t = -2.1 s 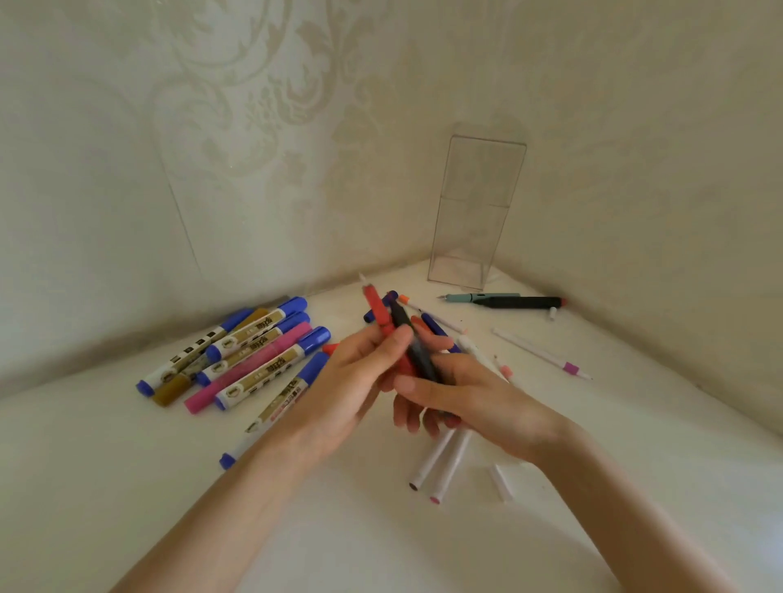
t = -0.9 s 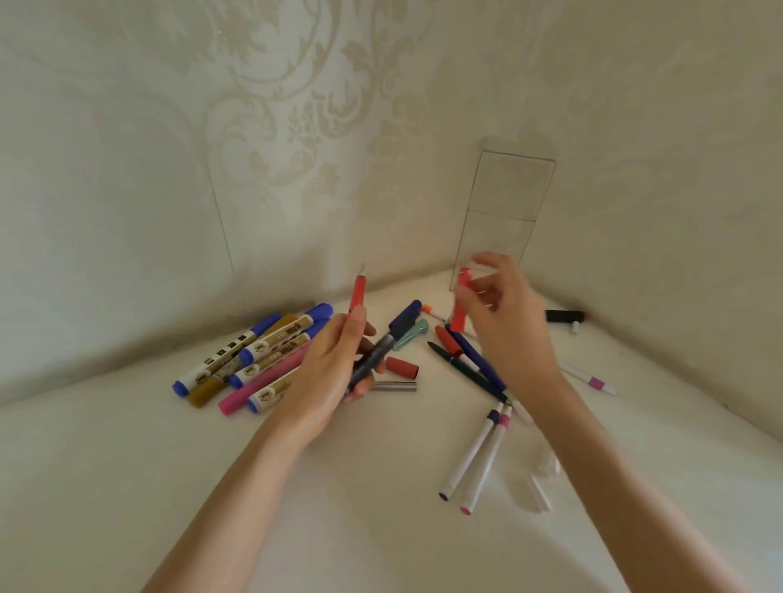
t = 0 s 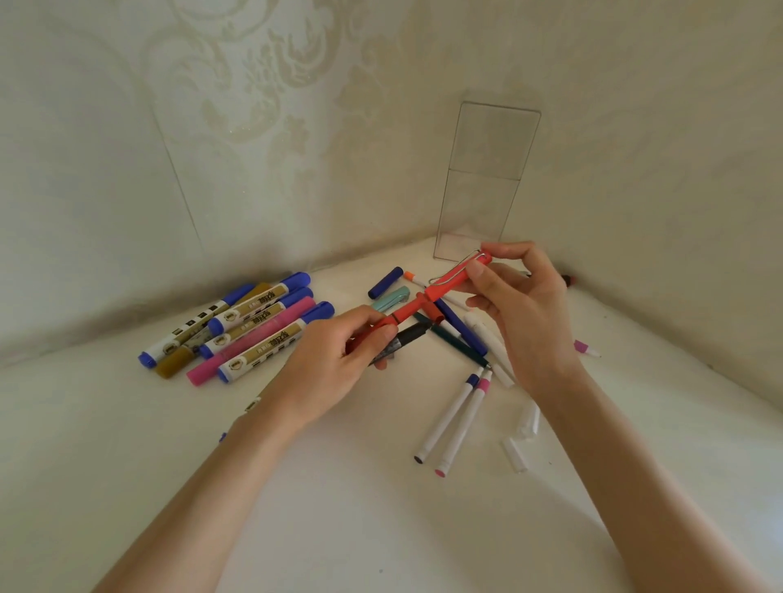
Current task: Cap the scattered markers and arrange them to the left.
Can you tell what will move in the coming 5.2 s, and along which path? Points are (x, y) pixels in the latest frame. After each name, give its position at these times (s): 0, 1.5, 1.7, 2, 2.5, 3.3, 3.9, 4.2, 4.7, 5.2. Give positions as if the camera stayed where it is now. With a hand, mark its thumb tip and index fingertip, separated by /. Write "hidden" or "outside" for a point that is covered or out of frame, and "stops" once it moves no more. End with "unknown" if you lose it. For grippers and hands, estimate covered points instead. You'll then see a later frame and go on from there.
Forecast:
red fountain pen: (387, 322) (284, 323) stops
slim black marker with red tip: (394, 345) (313, 330) (371, 295) (353, 296) (362, 317) (363, 329) (377, 312) (354, 293) (369, 312) (378, 321)
red fountain pen cap with wire clip: (458, 276) (330, 292) stops
short coral red cap: (375, 338) (375, 338) (375, 338) (375, 339) (445, 268) (412, 294) (550, 262) (532, 274) (502, 294) (470, 314)
red marker cap: (432, 311) (432, 311) (432, 311) (432, 311) (432, 311) (432, 311) (432, 311) (430, 306) (441, 263) (452, 272)
left hand: (397, 326)/(400, 327) (327, 332)/(324, 325) (376, 295)/(378, 300) (350, 299)/(360, 306) (380, 320)/(377, 302) (384, 326)/(389, 320) (390, 314)/(390, 310) (359, 296)/(365, 291) (384, 312)/(383, 304) (394, 325)/(393, 309)
right hand: (473, 261)/(478, 254) (460, 258)/(444, 253) (461, 305)/(453, 299) (370, 331)/(371, 317) (449, 274)/(443, 248) (410, 297)/(427, 290) (550, 258)/(556, 240) (427, 292)/(433, 294) (444, 251)/(437, 264) (460, 271)/(442, 279)

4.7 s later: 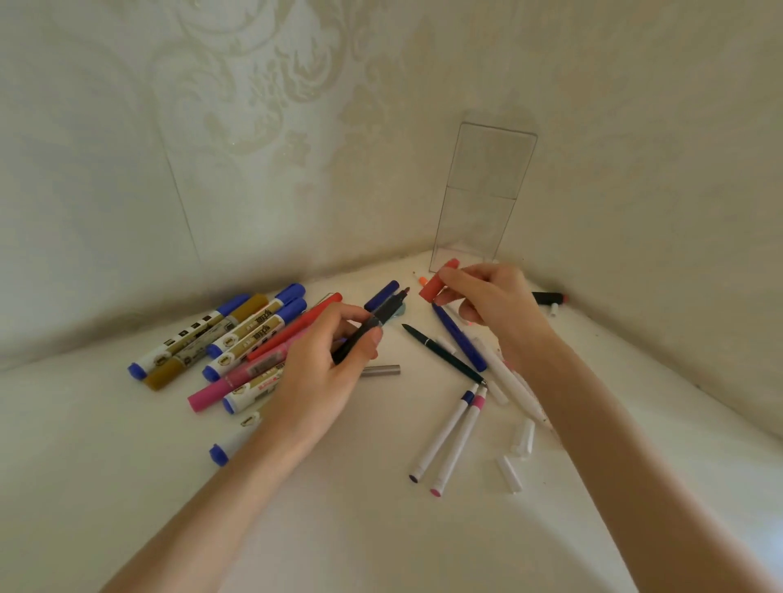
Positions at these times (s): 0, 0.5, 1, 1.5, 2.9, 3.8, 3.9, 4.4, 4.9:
slim black marker with red tip: (367, 328) (377, 338) (364, 352) (266, 311) hidden hidden hidden hidden (267, 341)
short coral red cap: (499, 312) (468, 332) (449, 324) (511, 300) hidden (478, 314) (475, 317) (454, 343) (507, 307)
red marker cap: (439, 280) (450, 289) (407, 317) (285, 287) hidden hidden hidden hidden (307, 302)
blue fountain pen: (460, 337) (460, 337) (460, 337) (460, 337) (462, 288) (422, 297) (420, 300) (406, 329) (304, 316)
blue pen cap: (382, 295) (382, 295) (382, 295) (382, 295) (344, 279) (332, 290) (336, 292) (354, 322) (253, 247)
left hand: (382, 328)/(381, 320) (391, 340)/(391, 325) (387, 349)/(381, 340) (258, 326)/(266, 300) (351, 278)/(350, 270) (335, 294)/(338, 274) (342, 299)/(343, 280) (362, 326)/(370, 311) (260, 230)/(274, 249)
right hand: (442, 268)/(435, 280) (458, 288)/(439, 295) (413, 316)/(416, 298) (506, 307)/(513, 284) (460, 300)/(463, 296) (442, 311)/(439, 295) (442, 311)/(436, 297) (420, 322)/(413, 311) (498, 313)/(495, 291)

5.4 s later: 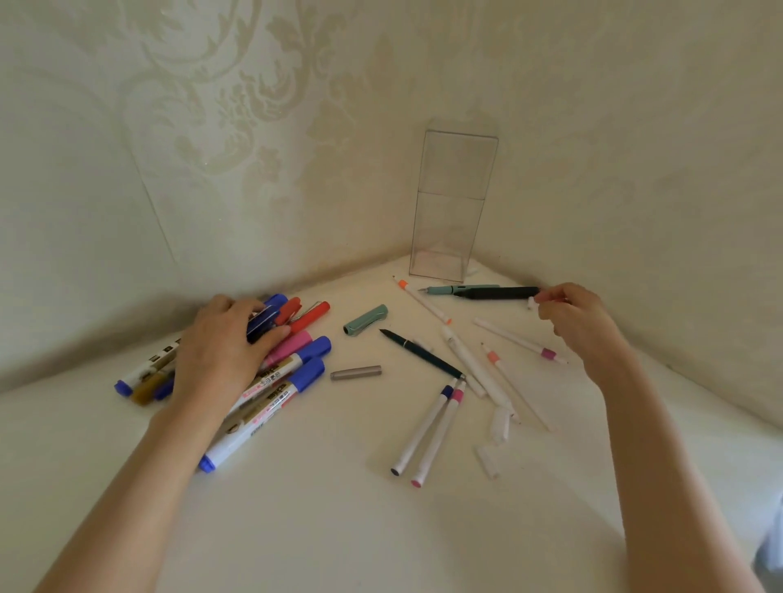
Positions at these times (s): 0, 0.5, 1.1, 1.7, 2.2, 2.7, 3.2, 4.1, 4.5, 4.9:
short coral red cap: (543, 297) (540, 328) (435, 342) hidden hidden (484, 317) (473, 331) (480, 322) hidden hidden
blue fountain pen: (168, 386) (171, 386) (185, 373) stops
white marker with magenta band: (520, 341) (508, 333) (364, 333) (326, 320) (333, 315) (361, 319) (372, 326) (388, 346) (252, 335) (264, 350)
small white marker cap: (532, 304) (532, 304) (532, 304) hidden hidden (451, 285) (437, 295) (433, 317) (290, 300) (294, 328)
left hand: (287, 321)/(259, 307) (272, 295)/(276, 299) (374, 324)/(391, 326) (335, 309)/(343, 307) (332, 306)/(338, 305) (361, 330)/(359, 324) (367, 340)/(363, 333) (386, 356)/(395, 378) (242, 336)/(255, 325) (266, 364)/(260, 348)
right hand: (544, 309)/(533, 301) (514, 333)/(520, 335) (378, 340)/(373, 348) (499, 289)/(490, 300) (518, 291)/(533, 297) (460, 283)/(452, 294) (448, 293)/(433, 298) (438, 312)/(417, 321) (507, 277)/(482, 296) (527, 298)/(523, 311)

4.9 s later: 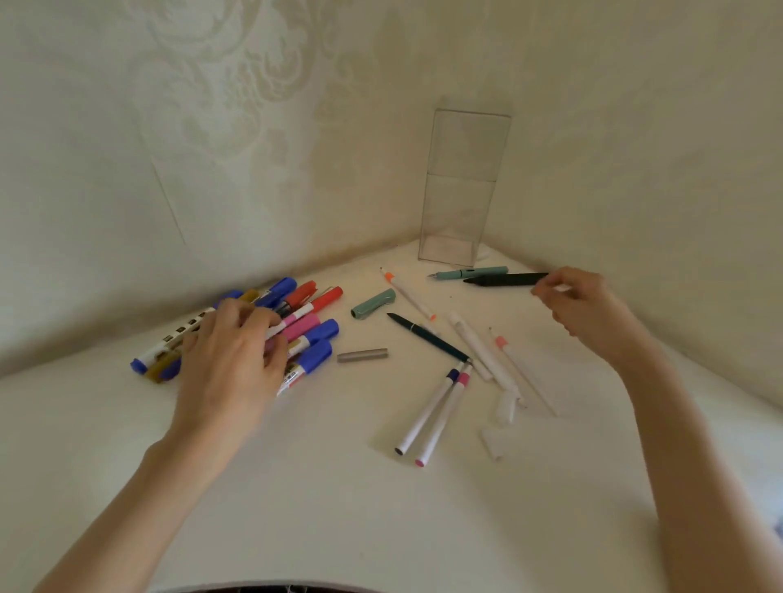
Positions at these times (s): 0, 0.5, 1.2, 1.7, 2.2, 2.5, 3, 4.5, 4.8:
short coral red cap: hidden hidden hidden hidden (491, 274) (480, 278) (483, 276) hidden (440, 337)
white marker with magenta band: (272, 331) (249, 344) stops
white marker with peach band: (525, 372) (524, 344) (381, 286) (363, 299) (388, 305) (385, 303) (385, 303) hidden hidden
thick black marker with red end: (508, 280) (508, 280) (508, 280) (508, 280) hidden hidden hidden (438, 288) (369, 304)
left hand: (274, 345)/(269, 330) (400, 319)/(408, 315) (383, 299)/(396, 303) (367, 303)/(377, 311) (392, 316)/(397, 298) (388, 312)/(391, 290) (385, 311)/(390, 287) (371, 306)/(367, 291) (366, 284)/(390, 288)
right hand: (537, 282)/(533, 296) (508, 299)/(513, 325) (499, 264)/(490, 270) (413, 317)/(425, 320) (447, 271)/(442, 261) (437, 283)/(432, 266) (440, 280)/(439, 271) (434, 289)/(428, 286) (401, 313)/(388, 304)

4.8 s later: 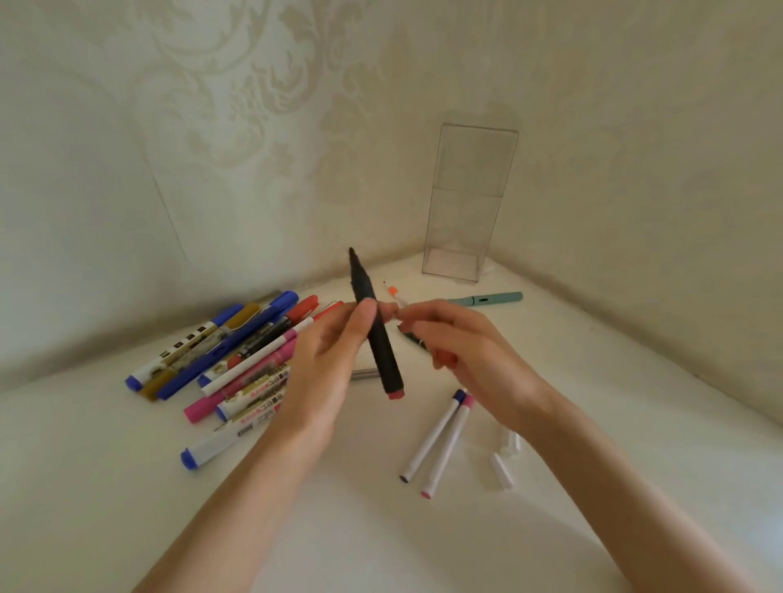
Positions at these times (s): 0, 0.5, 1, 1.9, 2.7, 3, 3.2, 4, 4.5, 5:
short coral red cap: (448, 358) (474, 309) (444, 320) (429, 315) (333, 305) (300, 302) stops
thick black marker with red end: (376, 325) (417, 354) (401, 352) (393, 341) (251, 339) stops
teal fountain pen: (485, 300) (485, 300) (485, 300) (485, 300) (509, 313) (501, 310) (501, 307) (477, 301) (484, 295) (469, 330)
teal pen cap with wire clip: (385, 314) (385, 314) (385, 314) (385, 314) (385, 314) (393, 310) (403, 305) (401, 299) (384, 292) (420, 323)
left hand: (373, 303)/(397, 306) (428, 362)/(434, 362) (424, 353)/(425, 351) (406, 345)/(399, 338) (369, 305)/(363, 297) (385, 307)/(384, 295) (392, 303)/(398, 295) (390, 315)/(398, 293) (374, 300)/(378, 280) (418, 328)/(419, 311)
right hand: (408, 333)/(394, 323) (480, 283)/(470, 293) (457, 293)/(423, 315) (441, 297)/(434, 300) (514, 313)/(507, 306) (503, 310)/(495, 305) (502, 308)/(494, 305) (481, 306)/(466, 292) (493, 296)/(475, 279) (454, 324)/(433, 294)

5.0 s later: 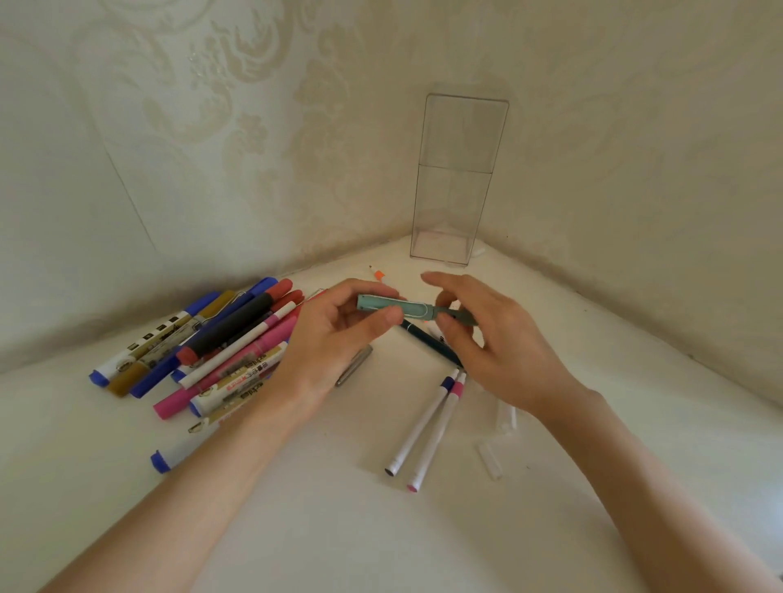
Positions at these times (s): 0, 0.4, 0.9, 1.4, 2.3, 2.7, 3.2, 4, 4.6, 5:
teal fountain pen: (455, 314) (443, 336) (425, 331) (241, 374) (263, 379) (251, 402) (366, 465) stops
teal pen cap with wire clip: (396, 307) (390, 330) (378, 323) (252, 288) (289, 334) (283, 345) (326, 362) (393, 390) stops
slim dark green fountain pen: (432, 344) (432, 344) (432, 344) (432, 344) (404, 310) (303, 282) (367, 316) (387, 314) (376, 325) (339, 341)
silver metal pen cap: (355, 364) (355, 364) (355, 364) (355, 364) (355, 364) (347, 376) (447, 269) (423, 287) (406, 307) (356, 327)
left hand: (402, 313)/(402, 296) (426, 335)/(413, 325) (395, 329)/(395, 317) (271, 272)/(273, 282) (399, 290)/(411, 295) (303, 261)/(304, 266) (377, 308)/(379, 306) (388, 318)/(389, 317) (387, 323)/(382, 321) (348, 326)/(346, 312)
right hand: (441, 309)/(418, 277) (399, 322)/(415, 360) (404, 321)/(386, 324) (447, 315)/(438, 306) (404, 312)/(401, 322) (351, 373)/(340, 374) (469, 267)/(461, 262) (440, 282)/(442, 272) (432, 294)/(425, 289) (482, 289)/(465, 277)

